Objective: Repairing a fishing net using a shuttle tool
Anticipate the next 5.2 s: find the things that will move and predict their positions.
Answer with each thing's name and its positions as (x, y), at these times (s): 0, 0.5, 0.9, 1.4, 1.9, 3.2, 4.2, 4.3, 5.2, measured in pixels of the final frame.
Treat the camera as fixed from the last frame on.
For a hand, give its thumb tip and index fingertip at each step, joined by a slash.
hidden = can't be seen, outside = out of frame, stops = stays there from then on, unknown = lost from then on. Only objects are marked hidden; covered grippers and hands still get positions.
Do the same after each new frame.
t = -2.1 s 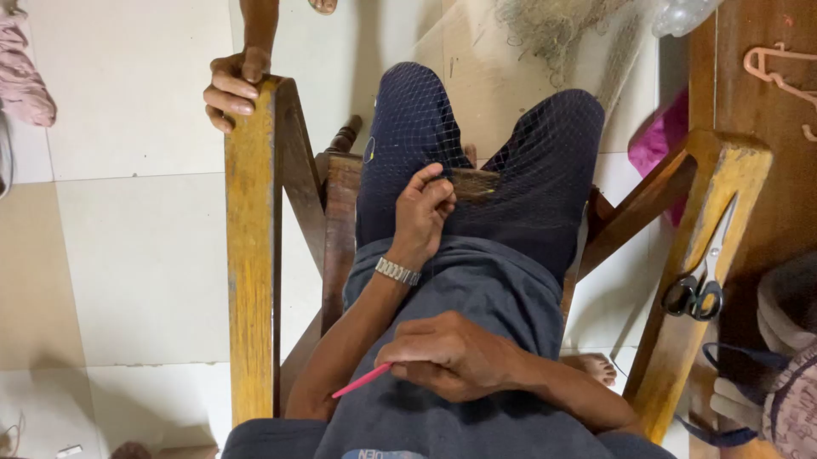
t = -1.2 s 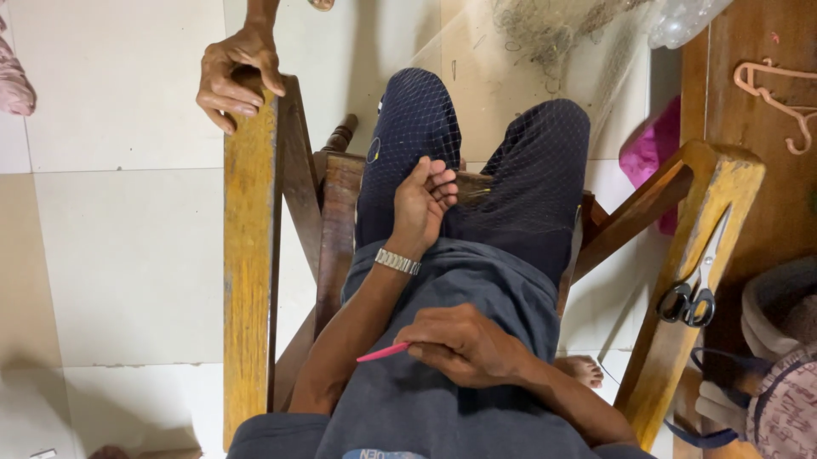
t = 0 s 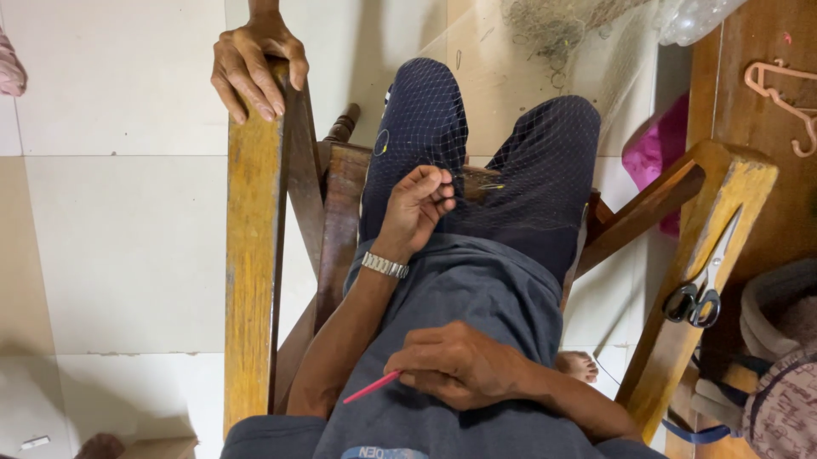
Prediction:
pink netting shuttle: (391, 379) (392, 378) (385, 377) (290, 386) (234, 322) (483, 205) (466, 198) (481, 208) (432, 178)
left hand: (439, 176)/(439, 179) (440, 175)/(438, 180) (436, 182)/(431, 184) (439, 190)/(431, 183) (445, 188)/(430, 181) (446, 198)/(435, 184) (446, 198)/(432, 186) (446, 197)/(432, 186) (457, 199)/(441, 192)
right hand: (401, 376)/(384, 370) (403, 378)/(385, 372) (395, 376)/(378, 370) (310, 379)/(301, 378) (246, 324)/(249, 326) (488, 210)/(486, 201) (472, 202)/(472, 193) (486, 213)/(486, 205) (433, 181)/(440, 172)

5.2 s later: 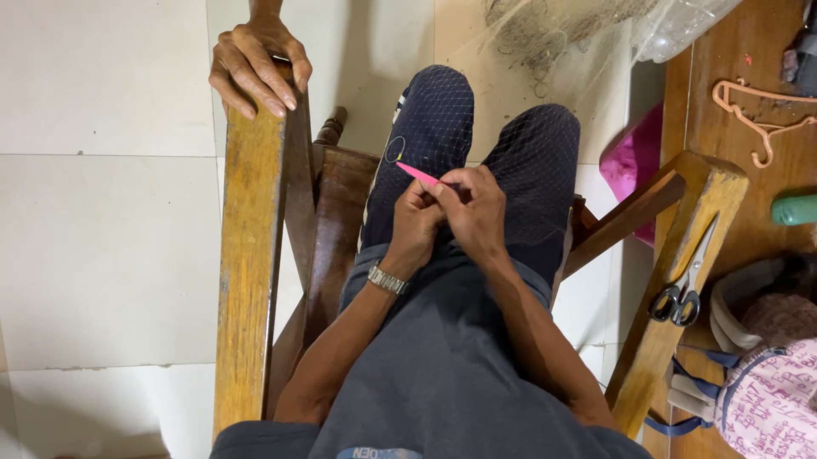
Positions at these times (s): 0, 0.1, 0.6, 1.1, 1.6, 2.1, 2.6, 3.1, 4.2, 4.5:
pink netting shuttle: (434, 182) (434, 184) (477, 126) (383, 416) (400, 453) (432, 388) (418, 404) (354, 454) (308, 409) (340, 391)
fine mesh fishing net: (506, 129) (506, 128) (511, 91) (522, 131) (525, 131) (520, 132) (530, 133) (536, 134) (542, 133) (529, 130)
left hand: (456, 203)/(441, 197) (456, 206)/(443, 195) (454, 203)/(437, 189) (453, 211)/(438, 201) (449, 219)/(435, 209) (443, 195)/(447, 189) (437, 172)/(440, 170) (453, 198)/(446, 190) (419, 190)/(452, 214) (446, 205)/(444, 214)
right hand: (435, 185)/(443, 177) (434, 188)/(445, 183) (470, 123)/(463, 131) (398, 416)/(396, 413) (415, 455)/(396, 452) (447, 390)/(431, 383) (454, 397)/(420, 388) (373, 436)/(355, 421) (335, 386)/(318, 387) (347, 366)/(348, 365)

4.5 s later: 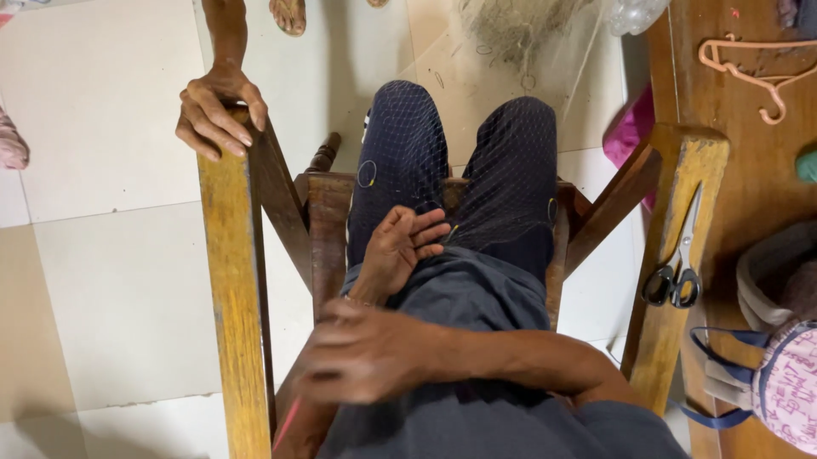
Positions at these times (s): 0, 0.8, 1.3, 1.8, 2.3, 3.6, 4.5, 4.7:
pink netting shuttle: (295, 408) (480, 203) (482, 197) (482, 199) (479, 201) (442, 208) (315, 362) (321, 404)
fine mesh fishing net: (480, 133) (473, 133) (472, 133) (473, 134) (472, 133) (471, 133) (465, 133) (462, 135)
right hand: (300, 384)/(303, 383) (493, 201)/(482, 201) (496, 198)/(487, 195) (494, 196)/(483, 196) (491, 199)/(481, 197) (412, 234)/(415, 211) (330, 354)/(330, 351) (352, 379)/(330, 383)

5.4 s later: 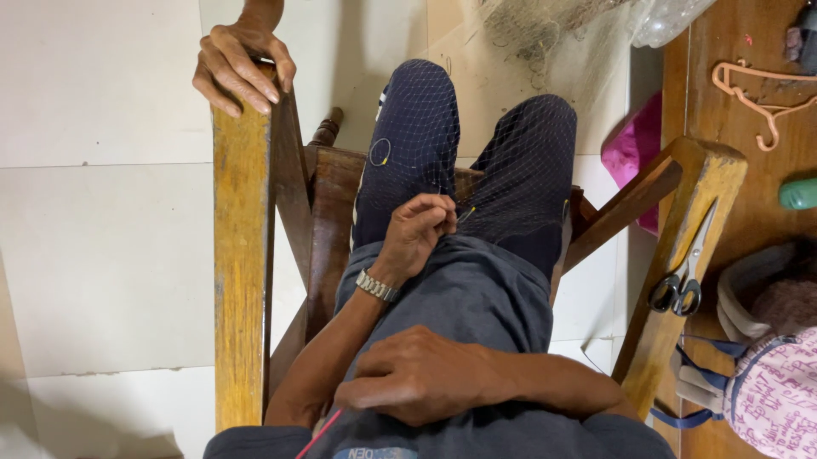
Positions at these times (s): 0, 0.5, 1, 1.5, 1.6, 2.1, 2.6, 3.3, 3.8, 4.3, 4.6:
pink netting shuttle: (337, 414) (258, 372) (284, 351) (297, 339) (303, 326) (494, 186) (487, 218) (482, 220) (455, 208) (466, 212) (505, 240)
left hand: (443, 211)/(445, 210) (450, 216)/(442, 215) (454, 212)/(440, 217) (457, 213)/(445, 218) stops
right hand: (367, 382)/(341, 397) (291, 352)/(263, 355) (284, 346)/(280, 348) (280, 352)/(282, 347) (278, 338)/(286, 337) (511, 182)/(500, 177) (489, 219)/(490, 213) (483, 220)/(487, 216) (452, 207)/(454, 197) (468, 215)/(468, 210) (491, 235)/(474, 238)

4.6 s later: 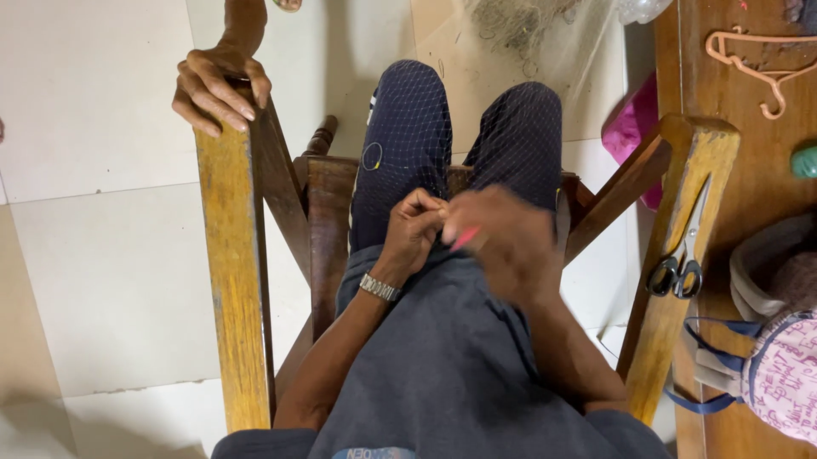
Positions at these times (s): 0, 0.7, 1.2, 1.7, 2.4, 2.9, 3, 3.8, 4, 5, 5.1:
pink netting shuttle: (470, 233) (401, 433) (401, 446) (364, 413) (333, 400) (237, 366) (235, 360) (472, 196) (475, 222) (450, 213) (434, 211)
left hand: (446, 215)/(437, 209) (440, 230)/(429, 229) (442, 231)/(431, 229) (436, 217)/(422, 215) (432, 215)/(425, 208) (432, 224)/(420, 214) (432, 218)/(420, 213) (434, 219)/(426, 208) (436, 217)/(428, 206) (440, 223)/(435, 208) (443, 222)/(439, 207)
right hand: (455, 229)/(440, 234) (417, 420)/(385, 413) (417, 443)/(381, 440) (379, 417)/(350, 411) (348, 399)/(318, 392) (258, 372)/(235, 364) (263, 356)/(242, 356) (479, 200)/(475, 193) (480, 222)/(475, 215) (451, 211)/(452, 206) (440, 215)/(440, 203)

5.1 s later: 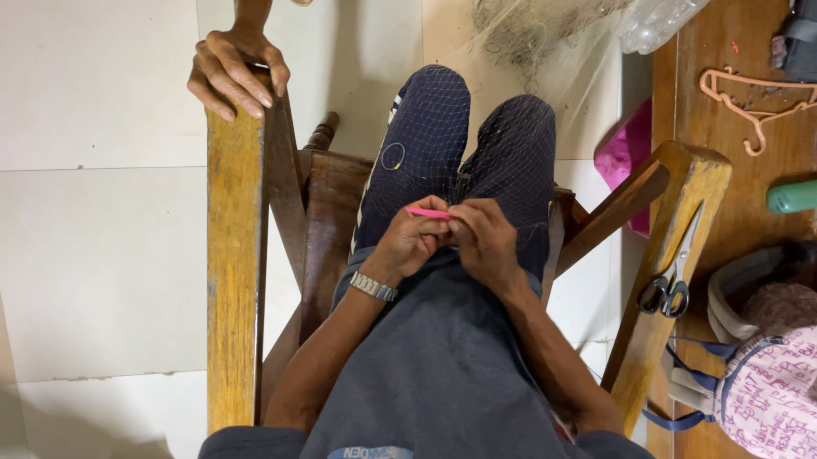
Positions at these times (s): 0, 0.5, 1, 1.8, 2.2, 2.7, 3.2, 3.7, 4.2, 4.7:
pink netting shuttle: (446, 214) (450, 187) (368, 408) (367, 350) (360, 372) (349, 373) (338, 373) (505, 222) (480, 220) (468, 226)
left hand: (450, 226)/(446, 211) (457, 225)/(449, 203) (450, 227)/(443, 207) (441, 209)/(440, 200) (440, 192)/(452, 207) (437, 203)/(443, 202) (446, 217)/(443, 226) (442, 210)/(442, 219) stops
right hand: (451, 219)/(452, 207) (451, 186)/(447, 181) (383, 404)/(369, 402) (381, 348)/(365, 348) (372, 370)/(359, 366) (362, 365)/(350, 366) (357, 358)/(344, 361) (509, 223)/(509, 226) (483, 222)/(482, 213) (446, 227)/(443, 229)

